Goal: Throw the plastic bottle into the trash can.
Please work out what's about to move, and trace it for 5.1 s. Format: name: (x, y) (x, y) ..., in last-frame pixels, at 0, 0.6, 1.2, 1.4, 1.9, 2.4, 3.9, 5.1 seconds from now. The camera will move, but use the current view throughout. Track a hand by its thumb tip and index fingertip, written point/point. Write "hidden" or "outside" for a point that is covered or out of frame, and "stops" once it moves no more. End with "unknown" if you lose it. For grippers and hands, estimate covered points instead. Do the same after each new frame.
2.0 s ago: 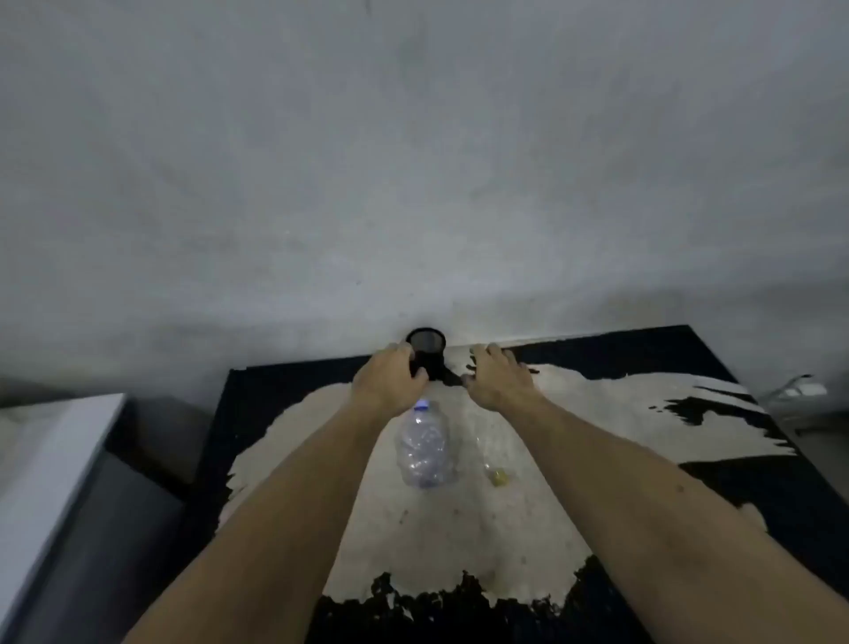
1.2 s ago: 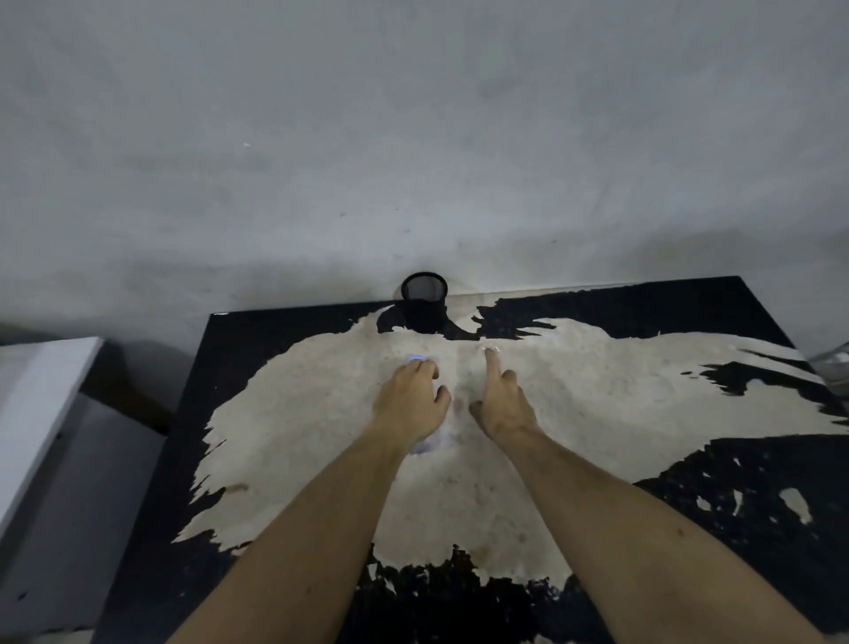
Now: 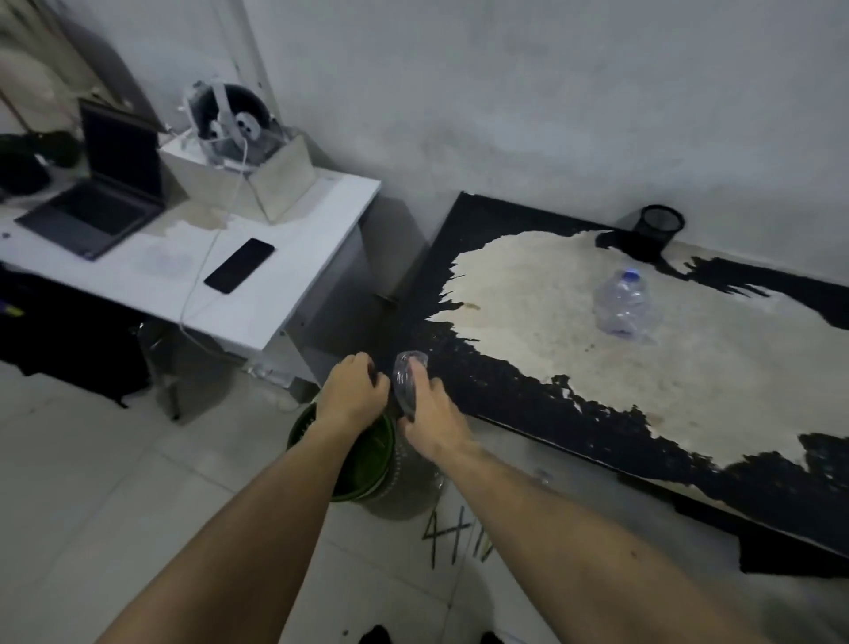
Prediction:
small clear bottle with yellow cap: (409, 381) (345, 433) (358, 448) (362, 449) hidden hidden hidden hidden
wide clear bottle with blue cap: (624, 304) (624, 304) (624, 304) (624, 304) (624, 304) (624, 304) (558, 279) (366, 428)
left hand: (383, 373)/(375, 374) (322, 448)/(305, 440) (313, 455)/(308, 451) (314, 457)/(309, 453) (329, 450)/(319, 443) (368, 353)/(353, 344) (575, 297)/(553, 289) (375, 442)/(362, 441)
right hand: (401, 419)/(412, 357) (351, 447)/(354, 408) (368, 450)/(364, 428) (375, 448)/(371, 430) (374, 442)/(373, 427) (394, 393)/(395, 372) (607, 322)/(610, 311) (398, 447)/(404, 426)

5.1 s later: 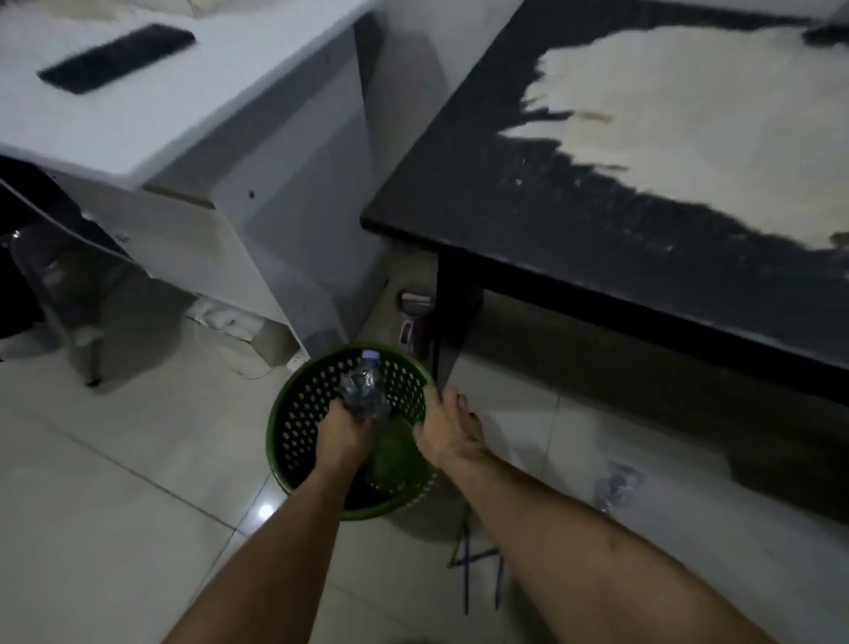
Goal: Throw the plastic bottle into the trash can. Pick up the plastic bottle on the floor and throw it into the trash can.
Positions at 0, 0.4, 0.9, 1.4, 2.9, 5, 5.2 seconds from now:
wide clear bottle with blue cap: (365, 390) (389, 451) hidden hidden hidden (395, 447) (395, 447)
crushed slim bottle with blue cap: (614, 489) (614, 489) (614, 489) (616, 497) (380, 395) (369, 453) (369, 453)
left hand: (381, 411)/(359, 411) (398, 434)/(372, 418) (504, 379)/(501, 376) (578, 462)/(571, 449) (314, 399)/(292, 388) (483, 470)/(473, 454) (504, 496)/(488, 481)
right hand: (420, 421)/(430, 388) (416, 426)/(430, 394) (525, 421)/(534, 411) (598, 488)/(618, 478) (371, 420)/(372, 385) (518, 476)/(528, 456) (533, 483)/(544, 463)

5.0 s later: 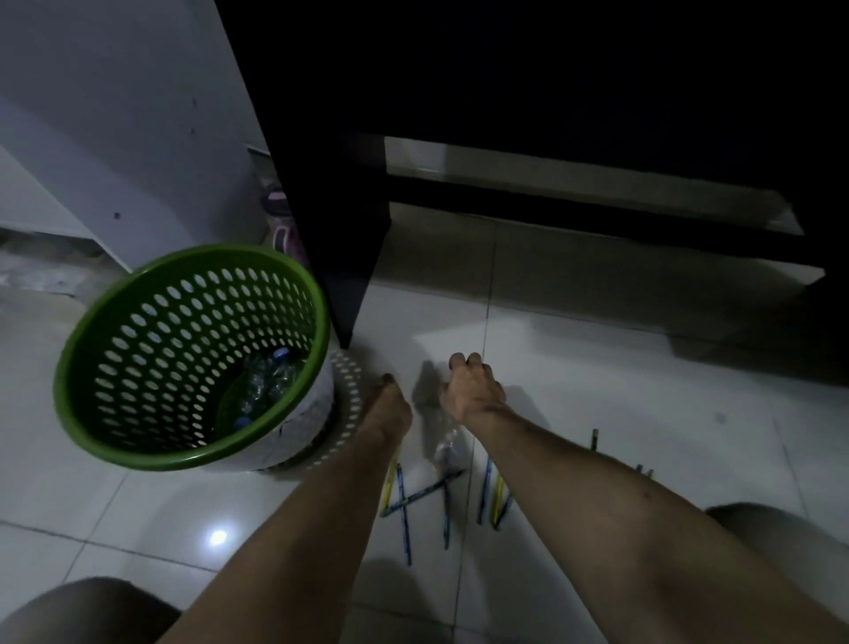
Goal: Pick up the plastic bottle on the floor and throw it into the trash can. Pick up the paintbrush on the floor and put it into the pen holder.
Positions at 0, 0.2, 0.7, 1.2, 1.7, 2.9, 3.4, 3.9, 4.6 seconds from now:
small clear bottle with yellow neck ring: (447, 449) (447, 449) (504, 413) (387, 248) (110, 338) hidden hidden hidden hidden
bunch of yellow and blue paintbrushes: hidden hidden (617, 502) (617, 502) (617, 502) (617, 502) (617, 502) (632, 516) (641, 517)
bunch of yellow and blue paintbrushes: (495, 495) (495, 495) (495, 495) (495, 495) (495, 495) (495, 495) (495, 495) (504, 477) (513, 474)
left hand: (406, 392)/(394, 380) (435, 414)/(416, 403) (506, 429)/(483, 418) (416, 289)/(384, 278) (253, 337)/(232, 337) (591, 413)/(585, 414) (540, 461)/(531, 452) (510, 444)/(500, 439) (529, 460)/(509, 461)
right hand: (445, 384)/(454, 360) (463, 387)/(474, 364) (534, 423)/(547, 405) (417, 324)/(429, 316) (308, 331)/(327, 311) (611, 428)/(616, 422) (649, 515)/(659, 509) (645, 509)/(653, 513) (646, 502)/(648, 508)

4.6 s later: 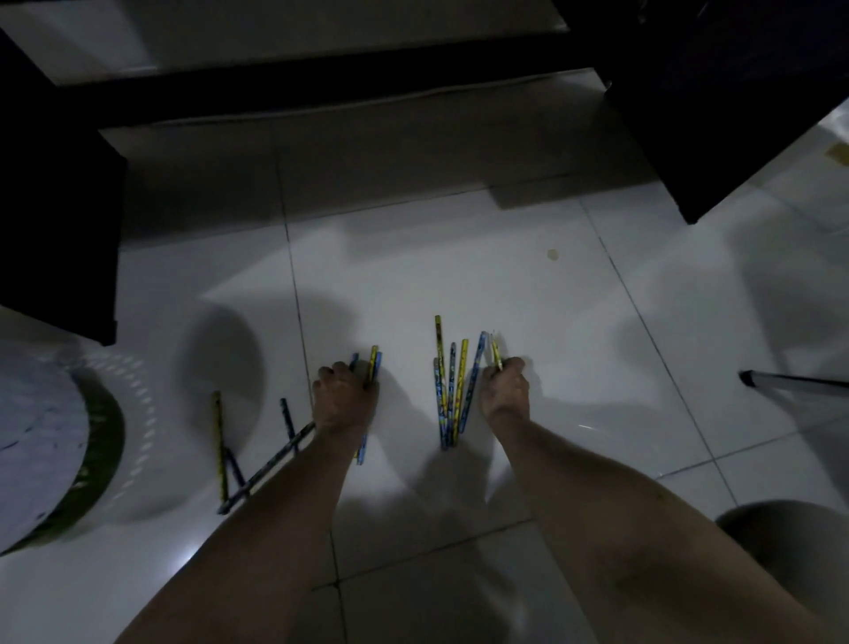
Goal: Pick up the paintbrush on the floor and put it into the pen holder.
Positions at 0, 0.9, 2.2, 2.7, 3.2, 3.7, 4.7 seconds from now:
bunch of yellow and blue paintbrushes: (488, 385) (481, 376) (457, 374) (396, 373) (270, 444) (276, 430) (277, 422)
bunch of yellow and blue paintbrushes: (363, 398) (370, 376) (409, 365) (318, 372) (182, 451) (186, 445) (230, 474)
left hand: (368, 378)/(351, 388) (375, 377)/(365, 377) (417, 382)/(405, 383) (320, 377)/(325, 374) (182, 440)/(194, 455) (191, 429)/(199, 451) (243, 481)/(234, 483)
right hand: (494, 367)/(500, 371) (471, 365)/(481, 364) (438, 371)/(456, 374) (382, 372)/(396, 373) (266, 470)/(267, 442) (281, 439)/(280, 424) (271, 423)/(291, 423)

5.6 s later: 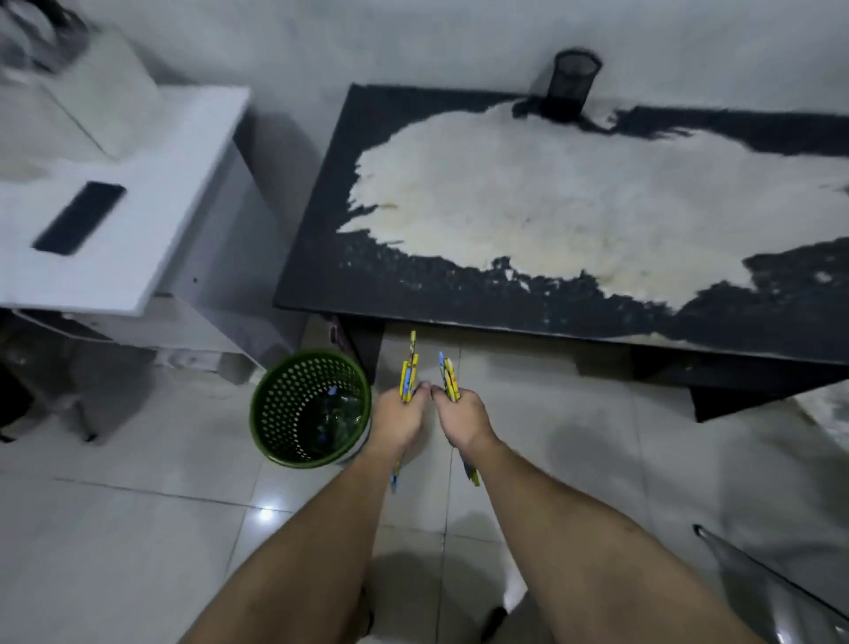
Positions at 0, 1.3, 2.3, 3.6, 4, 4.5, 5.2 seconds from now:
bunch of yellow and blue paintbrushes: (456, 405) (652, 5) outside (611, 22) stops
bunch of yellow and blue paintbrushes: (405, 398) (558, 30) (529, 90) (563, 0) (573, 3) (567, 22) outside
left hand: (426, 383)/(424, 411) outside/(583, 21) (552, 65)/(554, 76) outside outside outside/(594, 2) outside
right hand: (435, 388)/(444, 411) (618, 8)/(629, 23) outside (571, 77)/(590, 38) (573, 82)/(583, 67) (579, 127)/(587, 111) (557, 93)/(577, 80)

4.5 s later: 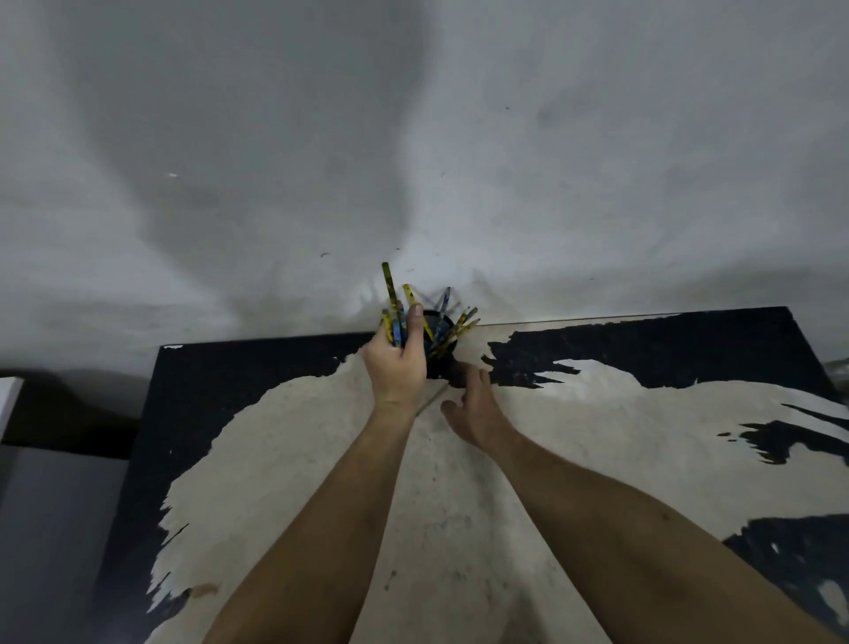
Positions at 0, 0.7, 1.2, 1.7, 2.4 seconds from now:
bunch of yellow and blue paintbrushes: (395, 332) (398, 265) (411, 317) (419, 309) (437, 321)
left hand: (418, 310)/(416, 344) (417, 232)/(421, 274) (429, 304)/(430, 315) (430, 289)/(431, 289) (425, 273)/(417, 269)
right hand: (444, 408)/(454, 370) (411, 369)/(437, 330) (418, 377)/(442, 339) (413, 361)/(430, 333) (443, 372)/(462, 344)

